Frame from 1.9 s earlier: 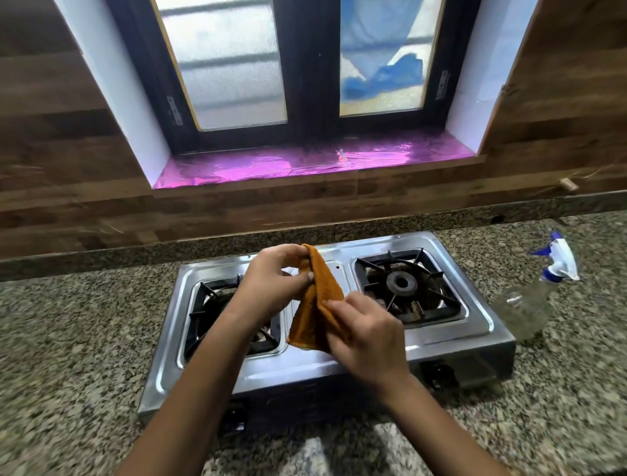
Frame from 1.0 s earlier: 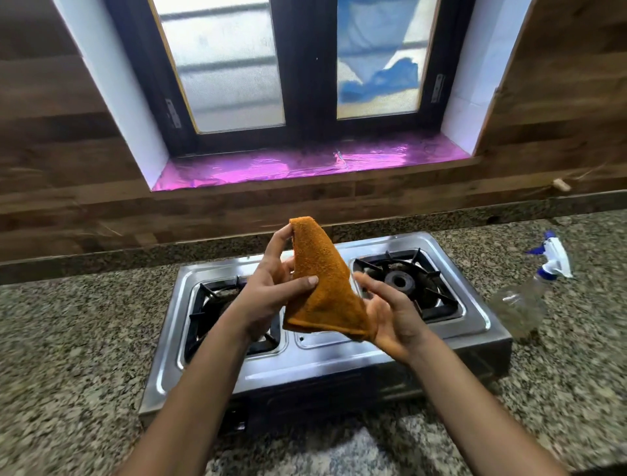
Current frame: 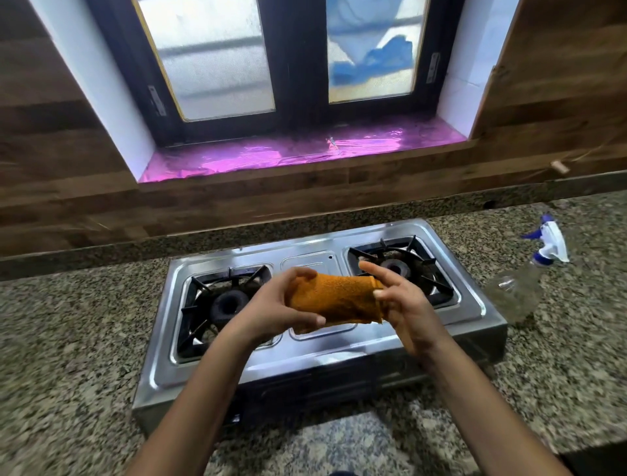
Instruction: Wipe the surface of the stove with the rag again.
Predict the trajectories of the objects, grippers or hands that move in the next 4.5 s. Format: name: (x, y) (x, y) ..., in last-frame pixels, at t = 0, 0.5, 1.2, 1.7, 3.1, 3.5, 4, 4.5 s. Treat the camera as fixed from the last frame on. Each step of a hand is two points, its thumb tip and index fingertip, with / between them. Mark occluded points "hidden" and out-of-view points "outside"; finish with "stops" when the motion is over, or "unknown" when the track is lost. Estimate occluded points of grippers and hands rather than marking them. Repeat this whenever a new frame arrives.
orange rag: (336, 299) (366, 328) (422, 326) (463, 299) (425, 229) (328, 235) (309, 262) (303, 285)
left hand: (323, 321)/(317, 274) (346, 326)/(336, 323) (370, 295)/(377, 288) (375, 311)/(390, 286) (376, 312)/(387, 285) (273, 318)/(261, 298) (244, 322)/(238, 298) (220, 323)/(221, 297)
right hand: (375, 292)/(359, 266) (383, 312)/(389, 310) (397, 352)/(388, 323) (463, 305)/(469, 290) (421, 236)/(426, 233) (324, 243)/(324, 239) (297, 275)/(287, 256) (306, 298)/(298, 274)

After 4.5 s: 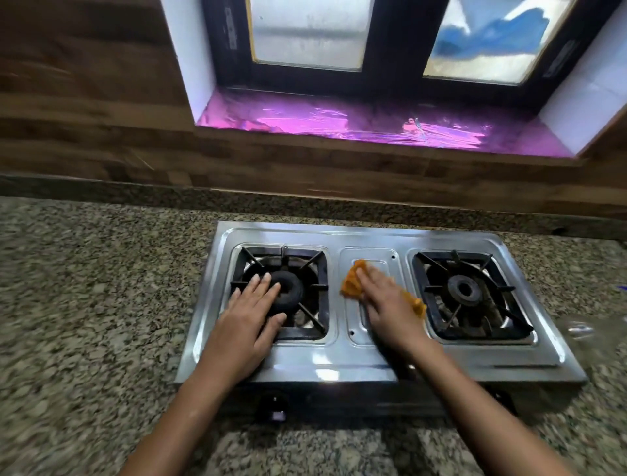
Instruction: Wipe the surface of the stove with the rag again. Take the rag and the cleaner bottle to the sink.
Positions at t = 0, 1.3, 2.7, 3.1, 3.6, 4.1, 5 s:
orange rag: (362, 283) (216, 358) (546, 341) (618, 418) (616, 402) (590, 417) outside
clear spray bottle with white and blue nozzle: (600, 332) (600, 332) (600, 332) (600, 332) (600, 332) (613, 335) outside
left hand: (283, 315)/(279, 280) (221, 300)/(238, 274) (522, 345)/(489, 303) (613, 383)/(579, 336) outside (605, 418)/(545, 402) outside
right hand: (364, 299)/(359, 270) (193, 409)/(168, 380) (547, 371)/(538, 342) outside/(626, 382) (599, 413)/(591, 394) (607, 334)/outside outside

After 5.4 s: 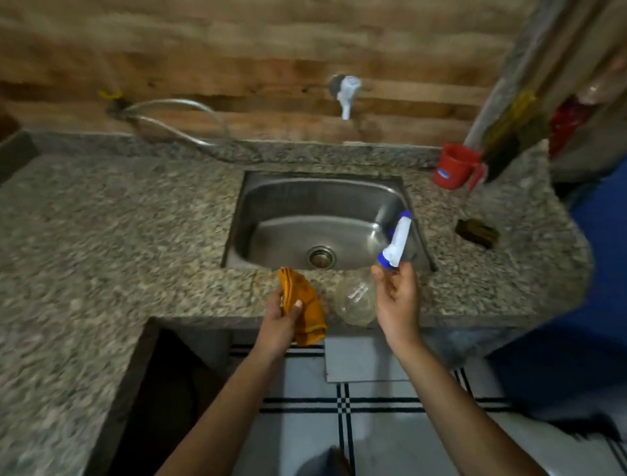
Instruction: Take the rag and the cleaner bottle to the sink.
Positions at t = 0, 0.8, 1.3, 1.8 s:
orange rag: (304, 307) (340, 290) (343, 289) (346, 285)
clear spray bottle with white and blue nozzle: (370, 283) (388, 257) (389, 260) (393, 264)
left hand: (300, 300)/(289, 284) (340, 292)/(332, 276) (339, 296)/(332, 277) (356, 309)/(339, 291)
right hand: (376, 267)/(382, 262) (384, 252)/(395, 240) (384, 253)/(394, 242) (389, 300)/(402, 270)

